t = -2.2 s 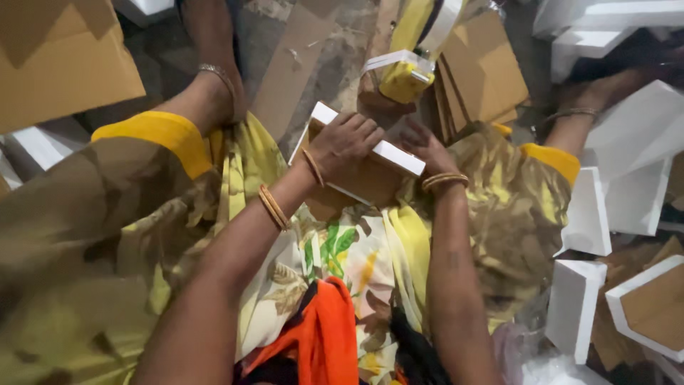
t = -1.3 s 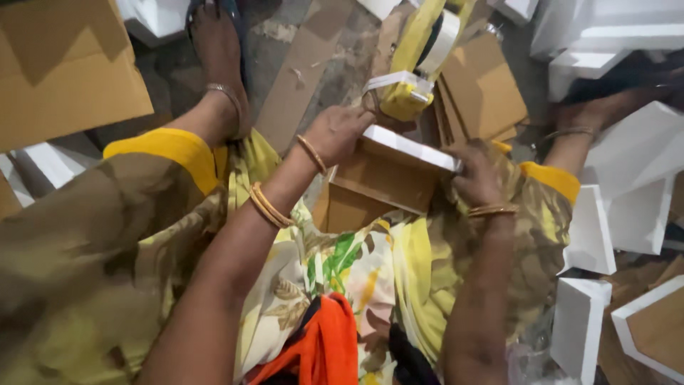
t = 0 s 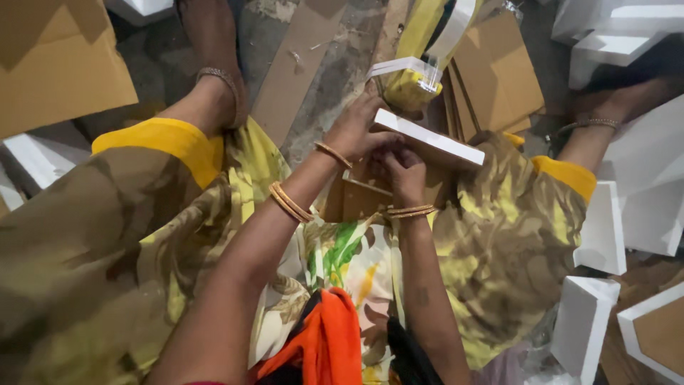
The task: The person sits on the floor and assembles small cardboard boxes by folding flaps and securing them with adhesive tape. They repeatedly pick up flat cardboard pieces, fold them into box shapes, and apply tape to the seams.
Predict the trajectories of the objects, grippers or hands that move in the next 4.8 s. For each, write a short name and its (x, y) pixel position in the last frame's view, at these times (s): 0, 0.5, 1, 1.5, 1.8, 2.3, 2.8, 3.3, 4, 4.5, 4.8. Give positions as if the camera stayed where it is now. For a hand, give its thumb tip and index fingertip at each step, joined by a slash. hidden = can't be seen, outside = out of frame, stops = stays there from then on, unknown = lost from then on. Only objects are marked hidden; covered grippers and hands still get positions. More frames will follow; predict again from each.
angled white foam piece clad in cardboard: (419, 156) (406, 158) (404, 175) (396, 179) (399, 181) (395, 180) (397, 177) (416, 144) (368, 119) (367, 149) (349, 163)
left hand: (393, 137)/(388, 107) (365, 141)/(381, 101) (370, 154)/(378, 133) (363, 160)/(371, 142) (362, 164)/(376, 147) (356, 161)/(368, 144) (381, 166)/(388, 122) (393, 154)/(391, 97) (387, 108)/(389, 65) (391, 145)/(399, 126) (386, 171)/(390, 149)
right hand: (385, 150)/(382, 145) (422, 125)/(447, 96) (401, 132)/(443, 86) (392, 138)/(405, 123) (396, 146)/(399, 139) (403, 166)/(418, 142) (412, 182)/(416, 159) (444, 170)/(462, 157) (389, 197)/(436, 169) (406, 186)/(428, 164) (412, 173)/(426, 148)

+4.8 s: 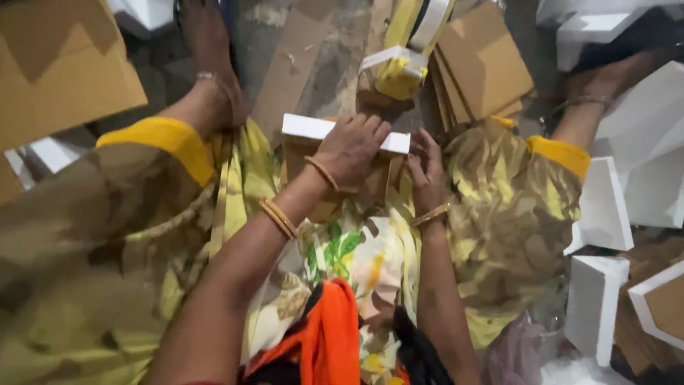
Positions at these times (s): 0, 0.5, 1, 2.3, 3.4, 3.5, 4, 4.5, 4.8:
angled white foam piece clad in cardboard: (344, 152) (352, 147) (350, 140) (361, 131) (364, 137) (363, 134) (359, 157) (363, 162) (364, 162)
left hand: (381, 157)/(383, 135) (359, 149)/(370, 126) (357, 144)/(364, 121) (365, 124)/(376, 110) (367, 128)/(379, 112) (370, 124)/(381, 112) (373, 146)/(378, 138) (373, 174)/(380, 163) (373, 173)/(380, 164)
right hand: (411, 160)/(423, 135) (389, 157)/(403, 138) (393, 156)/(403, 132) (389, 149)/(387, 147) (428, 117)/(442, 88) (413, 107)/(431, 73) (405, 144)/(420, 114) (404, 159)/(407, 143) (411, 167)/(412, 151)

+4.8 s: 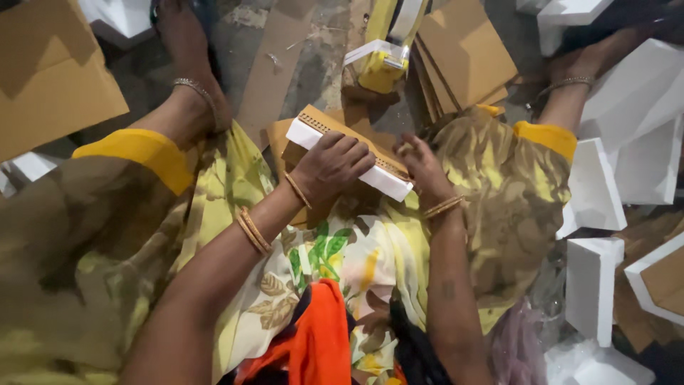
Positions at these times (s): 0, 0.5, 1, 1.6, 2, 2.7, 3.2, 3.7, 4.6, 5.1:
angled white foam piece clad in cardboard: (351, 156) (353, 159) (363, 161) (372, 155) (374, 153) (392, 143) (393, 143) (384, 150) (386, 166) (390, 171)
left hand: (361, 167)/(366, 157) (364, 166)/(368, 156) (340, 143)/(349, 124) (334, 136)/(337, 112) (334, 134)/(337, 109) (347, 129)/(353, 109) (367, 136)/(352, 113) (347, 138)/(358, 110) (339, 158)/(353, 126) (347, 161)/(358, 127)
right hand: (401, 159)/(402, 142) (411, 146)/(411, 135) (404, 174)/(404, 143) (430, 101)/(424, 94) (409, 56)/(404, 58) (359, 146)/(358, 144) (358, 149)/(357, 147) (390, 109)/(407, 76) (375, 131)/(378, 112) (392, 147)/(399, 137)

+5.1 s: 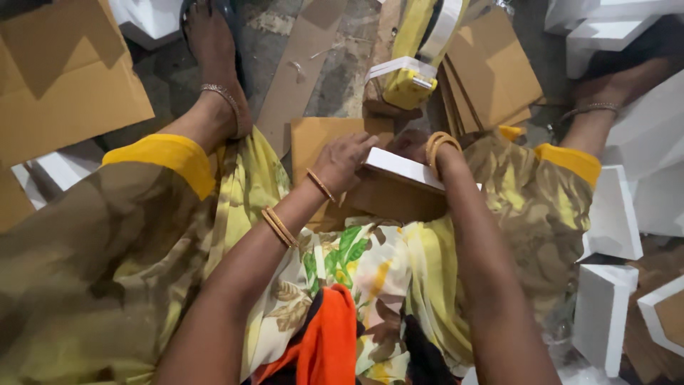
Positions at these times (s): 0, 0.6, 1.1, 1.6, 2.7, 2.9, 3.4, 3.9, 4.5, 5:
angled white foam piece clad in cardboard: (404, 184) (400, 180) (401, 177) (400, 179) (430, 171) (434, 161) (562, 75) hidden hidden hidden
angled white foam piece: (609, 215) (609, 215) (609, 215) (609, 215) (609, 215) (609, 215) (609, 215) (609, 215) (587, 223) (584, 213)
brown creased cardboard sheet: (326, 150) (326, 150) (326, 150) (326, 150) (326, 150) (326, 150) (326, 150) (326, 150) (348, 170) (342, 146)
left hand: (362, 172)/(375, 140) (366, 171)/(376, 139) (382, 173)/(396, 120) (372, 171)/(389, 125) (404, 169)/(439, 164) (398, 151)/(431, 133) (343, 168)/(346, 125) (338, 167)/(337, 121) (340, 161)/(345, 110) (313, 117)/(306, 112)
right hand: (405, 160)/(412, 151) (414, 190)/(417, 161) (414, 189)/(417, 162) (411, 185)/(428, 149) (498, 161)/(489, 154) (496, 179)/(494, 161) (566, 153)/(564, 147) (466, 147)/(504, 134) (584, 246)/(606, 229) (610, 224)/(628, 219)

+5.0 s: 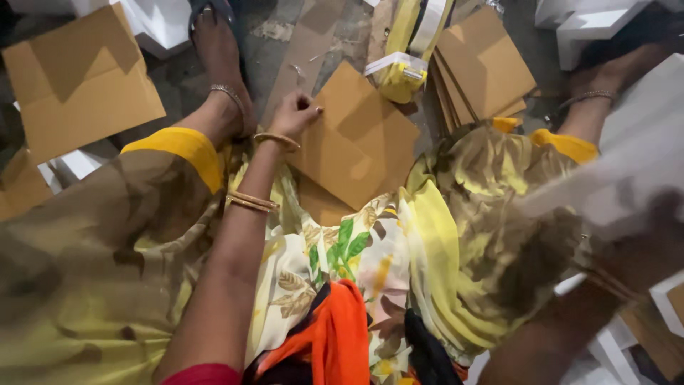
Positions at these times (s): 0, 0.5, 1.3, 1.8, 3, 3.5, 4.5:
angled white foam piece: (604, 192) (348, 171) (351, 160) (355, 161) (371, 145) (380, 144) (377, 139)
brown creased cardboard sheet: (351, 137) (363, 123) (371, 118) (378, 117) hidden hidden hidden
left hand: (323, 111)/(316, 107) (323, 137)/(328, 117) (320, 124)/(330, 114) (317, 122)/(334, 106) (354, 140)/(357, 115) (362, 138)/(372, 96) (371, 135)/(376, 113)
right hand: (634, 204)/(656, 199) (377, 170)/(391, 144) (376, 164)/(387, 143) (375, 167)/(386, 145) (379, 143)/(418, 108) (391, 154)/(415, 122) (399, 148)/(413, 131)

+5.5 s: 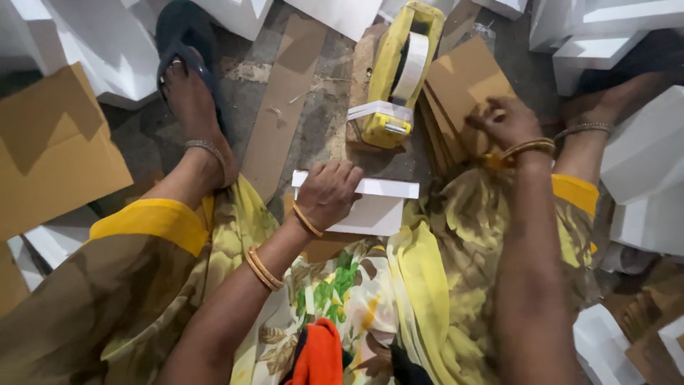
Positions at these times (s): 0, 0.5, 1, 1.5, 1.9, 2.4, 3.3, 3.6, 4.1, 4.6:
angled white foam piece: (363, 201) (362, 200) (358, 191) (372, 181) (359, 182) (366, 178) (364, 176) (363, 172) stops
brown creased cardboard sheet: (470, 88) (486, 75) (412, 236) (339, 247) (344, 227) (346, 219) (351, 215) (349, 212) stops
left hand: (360, 196)/(356, 176) (361, 196)/(357, 178) (364, 193)/(358, 171) (366, 188)/(356, 171) (353, 197)/(356, 172) (351, 189)/(358, 171) (314, 199)/(311, 139) (332, 205)/(309, 147) (340, 191)/(318, 173) (320, 182)/(320, 159)
right hand: (470, 124)/(491, 105) (493, 118)/(531, 95) (496, 251)/(488, 224) (388, 219)/(385, 211) (379, 212)/(381, 181) (352, 245)/(353, 208) (406, 193)/(406, 174) (399, 195)/(404, 174) (387, 204)/(398, 172) (394, 187)/(400, 171)

